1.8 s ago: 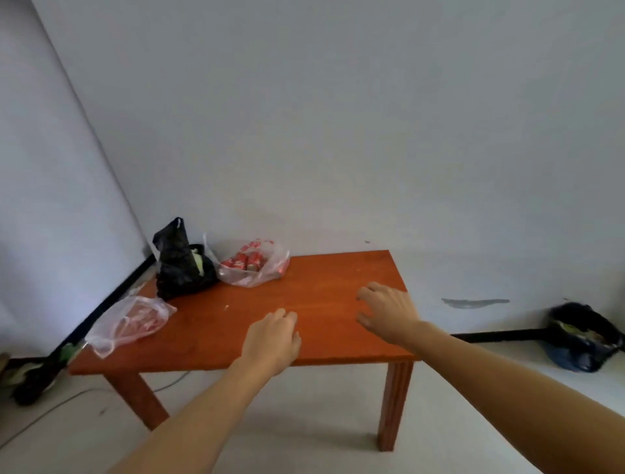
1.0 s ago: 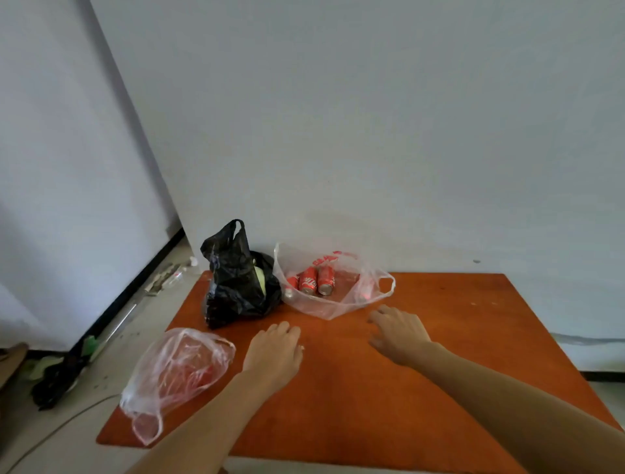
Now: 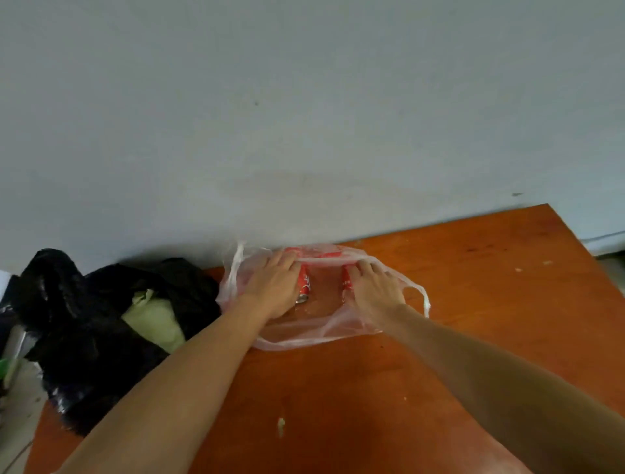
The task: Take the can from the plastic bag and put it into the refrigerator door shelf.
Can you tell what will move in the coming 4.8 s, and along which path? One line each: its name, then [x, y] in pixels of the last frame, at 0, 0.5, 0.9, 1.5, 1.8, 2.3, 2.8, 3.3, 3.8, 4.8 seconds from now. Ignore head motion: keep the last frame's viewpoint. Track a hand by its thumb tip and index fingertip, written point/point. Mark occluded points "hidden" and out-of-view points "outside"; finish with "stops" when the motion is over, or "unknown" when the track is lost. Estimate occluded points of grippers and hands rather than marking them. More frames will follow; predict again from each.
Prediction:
red cola can: [349, 281] [339, 294] [350, 305] [348, 315] [358, 282] [357, 286] [373, 290] [568, 387] hidden hidden
red cola can: [303, 282] [303, 282] [303, 282] [303, 282] [303, 282] [310, 302] [319, 310] [441, 352] hidden hidden
clear plastic bag with red print: [320, 297] [318, 295] [321, 312] [323, 308] [317, 305] [309, 305] [307, 310] stops
left hand: [300, 282]/[299, 256] [305, 305]/[303, 249] [299, 338]/[319, 284] [291, 295]/[304, 273] [292, 297]/[300, 275] [332, 335]/[301, 288] [328, 333]/[323, 288] [449, 379]/[460, 323] unknown
right hand: [344, 287]/[351, 266] [328, 326]/[339, 262] [347, 331]/[354, 286] [347, 328]/[363, 300] [356, 284]/[366, 284] [352, 292]/[367, 275] [368, 299]/[390, 284] [556, 429]/[609, 366] unknown

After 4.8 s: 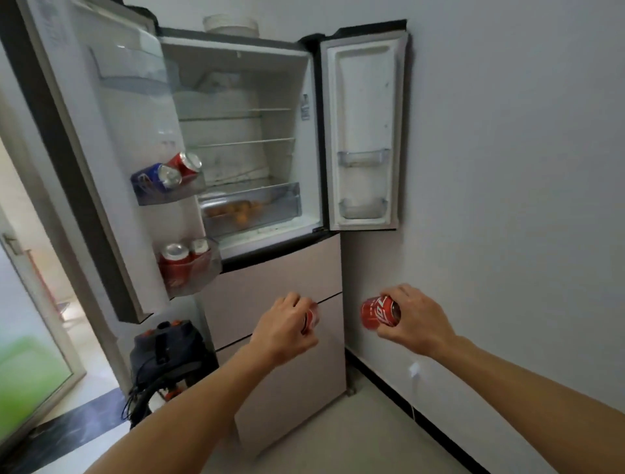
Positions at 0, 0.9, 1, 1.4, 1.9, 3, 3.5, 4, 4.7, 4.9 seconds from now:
red cola can: [380, 312] [381, 192] [377, 191] [372, 197] [371, 198] hidden hidden hidden hidden hidden
red cola can: [308, 320] [355, 193] [355, 193] [353, 197] [356, 198] hidden hidden hidden hidden hidden
left hand: [319, 332]/[316, 300] [359, 203]/[356, 185] [359, 202]/[356, 185] [358, 201]/[354, 186] [357, 198]/[357, 188] [254, 394]/[238, 392] unknown
right hand: [372, 331]/[380, 292] [377, 200]/[383, 182] [374, 199]/[379, 181] [366, 202]/[373, 186] [368, 203]/[371, 190] [278, 356]/[264, 352] unknown

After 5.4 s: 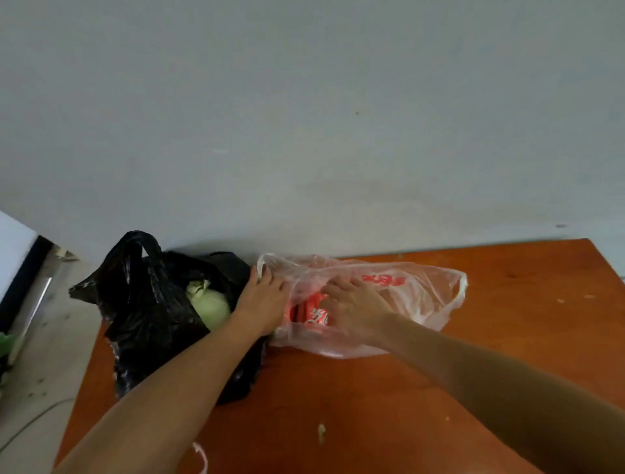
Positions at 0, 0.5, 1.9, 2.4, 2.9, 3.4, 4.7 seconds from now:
red cola can: [315, 311] [325, 311] [380, 322] [412, 303] [430, 314] [522, 374] hidden
red cola can: [292, 309] [292, 309] [292, 309] [367, 329] [361, 349] [408, 391] hidden
clear plastic bag with red print: [359, 306] [370, 323] [373, 335] [373, 333] [373, 333] [373, 333] hidden
left hand: [278, 298]/[283, 279] [289, 300]/[295, 284] [324, 308]/[322, 302] [383, 333]/[356, 300] [370, 368]/[358, 314] [410, 388]/[411, 337] unknown
right hand: [335, 320]/[327, 308] [340, 303]/[315, 285] [380, 338]/[368, 298] [407, 323]/[401, 276] [421, 335]/[421, 294] [498, 390]/[521, 327] unknown

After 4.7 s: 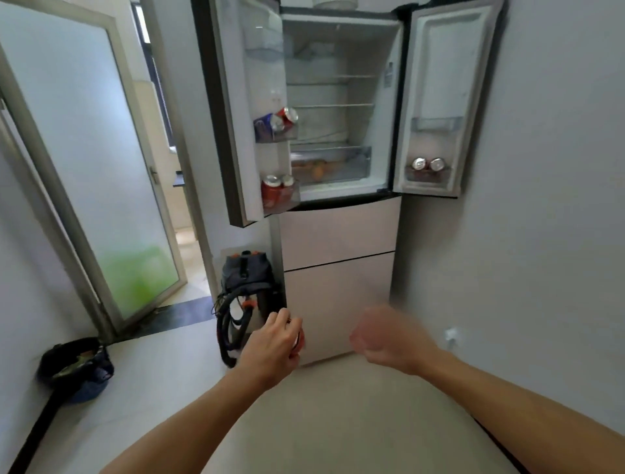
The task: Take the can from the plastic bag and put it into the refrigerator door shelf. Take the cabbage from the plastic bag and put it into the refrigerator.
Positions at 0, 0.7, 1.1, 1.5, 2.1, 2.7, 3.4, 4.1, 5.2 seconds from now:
red cola can: [365, 339] [423, 180] [448, 110] [446, 109] [441, 112] [446, 110] hidden hidden hidden
red cola can: [297, 340] [386, 180] [414, 107] [422, 106] [427, 111] [421, 111] hidden hidden hidden
left hand: [298, 365]/[295, 338] [391, 186]/[389, 168] [417, 114]/[410, 96] [428, 109]/[426, 96] [427, 110]/[429, 100] [394, 139]/[393, 136] [301, 262]/[292, 264] unknown
right hand: [364, 356]/[365, 320] [422, 192]/[431, 169] [444, 120]/[454, 98] [440, 113]/[449, 95] [441, 113]/[443, 104] [419, 120]/[419, 113] [317, 242]/[307, 240] outside unknown

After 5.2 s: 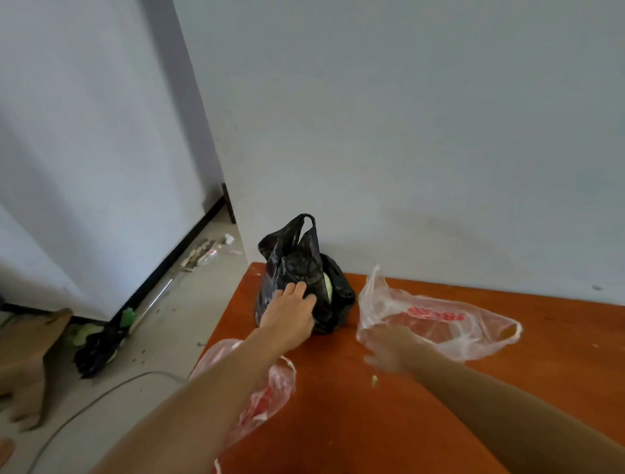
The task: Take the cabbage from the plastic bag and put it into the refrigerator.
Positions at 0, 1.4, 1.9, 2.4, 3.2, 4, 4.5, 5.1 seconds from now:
green cabbage: [327, 286] [320, 323] [313, 332] [306, 358] [311, 360] [316, 390] [323, 398] outside
black plastic bag: [303, 281] [302, 293] [305, 298] [302, 301] [311, 312] [316, 315] stops
left hand: [311, 309]/[311, 294] [301, 279]/[303, 279] [325, 298]/[328, 293] [318, 310]/[317, 301] [317, 295]/[327, 289] [335, 336]/[335, 333] [334, 353]/[340, 339] outside
right hand: [366, 353]/[365, 345] [323, 340]/[322, 322] [318, 340]/[323, 327] [332, 332]/[331, 336] [332, 343]/[337, 346] [332, 357]/[351, 353] [350, 376]/[364, 373] unknown

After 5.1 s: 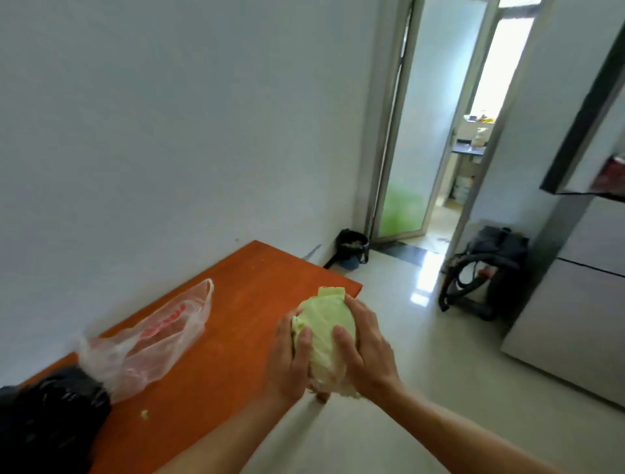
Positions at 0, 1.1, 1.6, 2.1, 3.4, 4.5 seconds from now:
green cabbage: [326, 340] outside outside outside outside outside
left hand: [308, 325]/[306, 311] outside outside outside outside outside
right hand: [337, 326]/[344, 296] outside outside outside outside outside

